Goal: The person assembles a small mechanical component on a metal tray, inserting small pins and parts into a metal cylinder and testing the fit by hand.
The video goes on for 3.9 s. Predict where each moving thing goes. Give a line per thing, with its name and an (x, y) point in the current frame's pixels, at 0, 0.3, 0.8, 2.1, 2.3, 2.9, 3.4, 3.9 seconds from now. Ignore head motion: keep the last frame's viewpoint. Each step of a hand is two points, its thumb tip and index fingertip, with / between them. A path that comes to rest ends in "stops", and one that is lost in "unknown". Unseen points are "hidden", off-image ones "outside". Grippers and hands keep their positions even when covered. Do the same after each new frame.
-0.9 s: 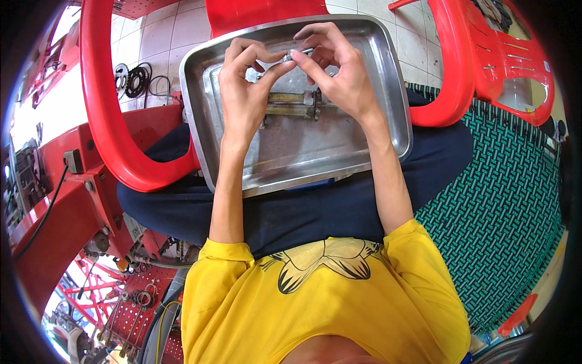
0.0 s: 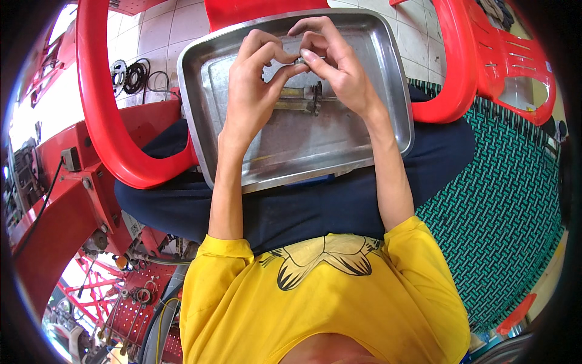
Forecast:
small silver bolt: (303, 60) (303, 62) (302, 56) (290, 61) stops
left hand: (301, 69)/(292, 58) (305, 69)/(293, 59) (294, 60)/(291, 46) (259, 49)/(262, 41) (259, 48)/(262, 41) (259, 46)/(260, 39) (262, 44)/(262, 38) (263, 40)/(255, 32)
right hand: (303, 54)/(291, 34) (306, 53)/(296, 34) (314, 28)/(314, 24) (324, 21)/(328, 19) (323, 22)/(326, 20) (330, 20)/(328, 19) (329, 20)/(325, 19) (295, 45)/(302, 35)

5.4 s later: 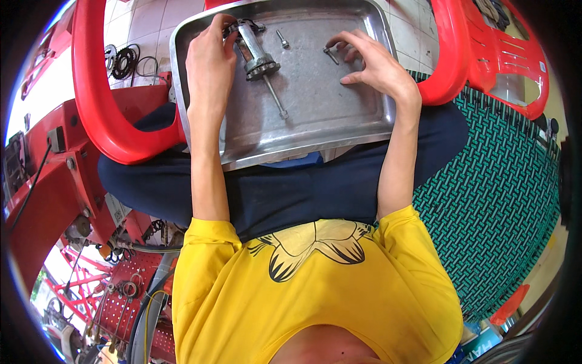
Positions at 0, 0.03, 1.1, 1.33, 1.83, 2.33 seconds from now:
red plastic armchair: (255, 2) (255, 2) (255, 2) (255, 2) (255, 2) outside
left hand: (234, 32)/(231, 20) (235, 31)/(233, 19) (221, 136)/(197, 126) (230, 167)/(205, 160) (113, 98)/(65, 118) (116, 107)/(107, 111)
right hand: (342, 76)/(331, 41) (343, 77)/(332, 43) (387, 119)/(392, 112) (379, 165)/(388, 157) (445, 72)/(469, 58) (432, 30)/(445, 16)

